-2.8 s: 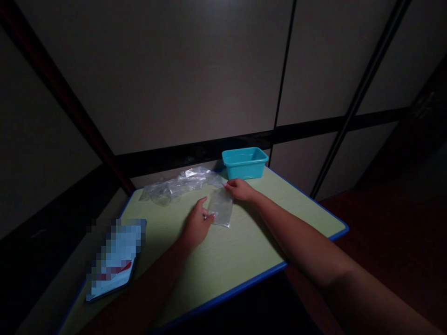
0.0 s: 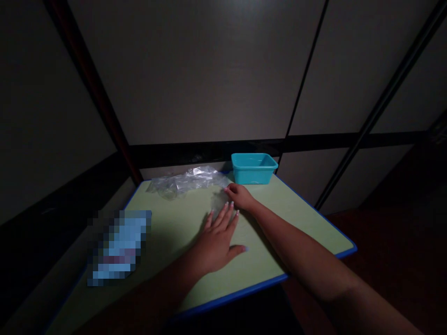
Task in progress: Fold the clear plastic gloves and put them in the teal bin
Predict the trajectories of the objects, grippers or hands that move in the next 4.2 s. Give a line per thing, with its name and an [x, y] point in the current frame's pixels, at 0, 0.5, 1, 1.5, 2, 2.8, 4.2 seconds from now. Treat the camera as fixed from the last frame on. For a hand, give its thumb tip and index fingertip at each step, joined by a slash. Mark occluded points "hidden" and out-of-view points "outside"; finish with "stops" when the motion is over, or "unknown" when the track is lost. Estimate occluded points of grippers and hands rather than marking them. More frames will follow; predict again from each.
clear plastic glove: [222, 203] [220, 205] [220, 205] [219, 203] [219, 204] [220, 207] [221, 214]
left hand: [243, 243]/[239, 214] [245, 247]/[241, 219] [247, 247]/[241, 219] [245, 239]/[233, 213] [244, 237]/[231, 214] [243, 242]/[226, 217] [242, 242]/[234, 220]
right hand: [224, 189]/[226, 195] [225, 195]/[222, 191] [224, 193]/[220, 189] [223, 193]/[221, 187] [224, 195]/[222, 189] [225, 192]/[224, 188] [213, 203]/[207, 196]

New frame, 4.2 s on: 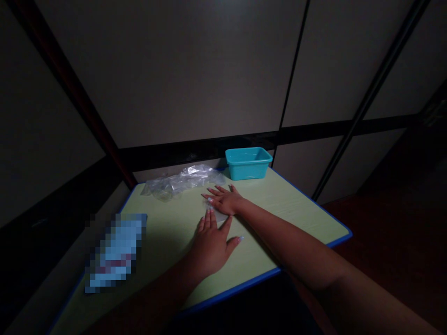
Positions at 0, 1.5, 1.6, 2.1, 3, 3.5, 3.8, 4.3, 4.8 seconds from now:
clear plastic glove: [217, 211] [227, 213] [226, 213] [228, 210] [228, 208] [227, 208] [225, 197] [206, 200] [208, 196]
left hand: [239, 238]/[231, 217] [218, 223]/[210, 208] [220, 224]/[214, 206] [235, 249]/[240, 226] [232, 242]/[236, 227] [232, 250]/[238, 232] [219, 211]/[227, 210] [196, 188]/[206, 193] [196, 191]/[205, 184]
right hand: [209, 201]/[203, 195] [225, 196]/[229, 196] [225, 195]/[228, 195] [224, 195]/[226, 196] [228, 184]/[231, 180] [229, 182]/[231, 181] [230, 178]/[231, 180] [212, 200]/[215, 202] [209, 194]/[216, 202]

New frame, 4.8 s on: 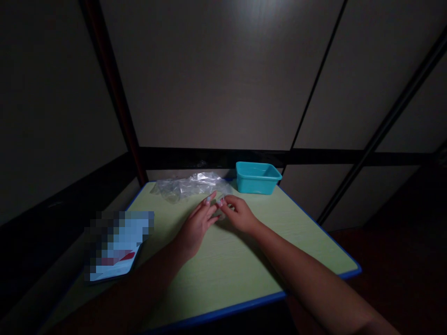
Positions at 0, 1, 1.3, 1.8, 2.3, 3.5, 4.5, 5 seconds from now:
teal plastic bin: [257, 178] [257, 178] [257, 178] [257, 178] [257, 178] [257, 181] [271, 230] [271, 230]
clear plastic glove: [217, 205] [221, 236] [222, 226] [224, 226] [230, 222] [325, 237] [279, 207] [281, 198]
left hand: [208, 198]/[215, 192] [223, 214]/[224, 211] [225, 216]/[220, 213] [229, 221]/[225, 219] [229, 221]/[222, 223] [249, 171]/[246, 171] [261, 211]/[241, 171] [291, 197]/[289, 193]
right hand: [219, 203]/[224, 212] [232, 210]/[231, 216] [231, 204]/[232, 209] [226, 201]/[229, 208] [228, 202]/[231, 206] [327, 209]/[327, 216] [277, 184]/[278, 188] [282, 179]/[281, 187]

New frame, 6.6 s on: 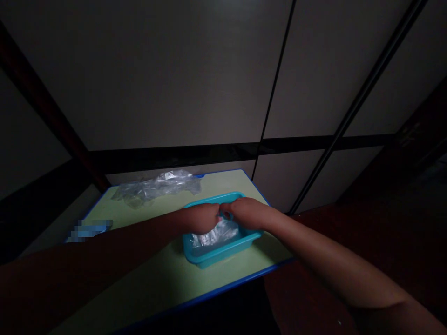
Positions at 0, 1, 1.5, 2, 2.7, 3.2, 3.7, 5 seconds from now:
teal plastic bin: [222, 230] [222, 230] [222, 230] [222, 230] [222, 230] [222, 230] [222, 230] [223, 220]
clear plastic glove: [218, 233] [215, 242] [216, 243] [210, 247] [211, 246] [211, 247] [221, 235] [229, 224]
left hand: [219, 218]/[220, 217] [211, 234]/[212, 237] [215, 235]/[217, 227] [211, 240]/[212, 246] [204, 244]/[201, 245] [205, 243]/[204, 241] unknown
right hand: [231, 216]/[227, 217] [233, 233]/[226, 240] [236, 238]/[225, 250] [229, 241]/[223, 248] [231, 241]/[226, 257] [235, 242]/[227, 256] [222, 230]/[212, 226] [222, 219]/[220, 207]

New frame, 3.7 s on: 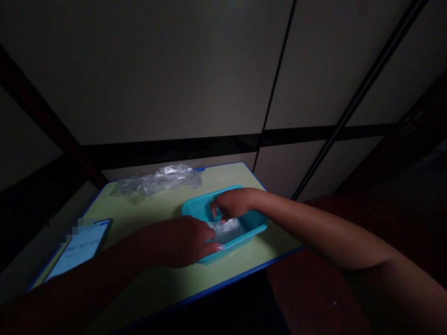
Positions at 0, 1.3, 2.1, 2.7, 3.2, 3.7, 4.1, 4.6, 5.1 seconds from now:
teal plastic bin: [223, 223] [228, 216] [234, 175] [230, 170] [226, 171] stops
clear plastic glove: [226, 230] [233, 219] hidden hidden hidden hidden hidden hidden hidden
clear plastic glove: hidden hidden hidden [169, 186] [163, 197] [163, 218] [167, 228] [161, 237] [179, 233]
right hand: [226, 225]/[216, 221] [227, 214]/[224, 202] [245, 184]/[247, 184] [240, 176]/[240, 171] [193, 188]/[191, 175] [172, 204]/[176, 201] [170, 206]/[179, 207] [169, 210]/[177, 207] [183, 194]/[189, 197]

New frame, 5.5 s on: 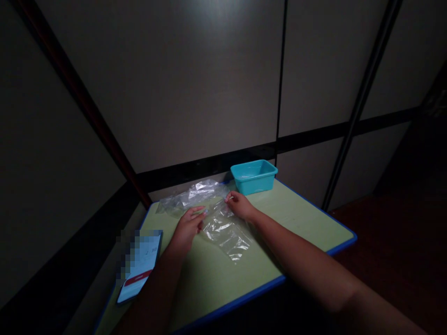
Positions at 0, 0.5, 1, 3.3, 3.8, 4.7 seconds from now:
clear plastic glove: [226, 233] [216, 223] [220, 226] [210, 221] [217, 225] [208, 222]
left hand: [208, 213]/[205, 209] [194, 209]/[192, 210] [204, 223]/[199, 223] unknown
right hand: [225, 200]/[227, 201] [222, 204]/[231, 210] [229, 213]/[231, 213] [230, 200]/[232, 205] [229, 194]/[231, 204] [216, 221]/[215, 227]

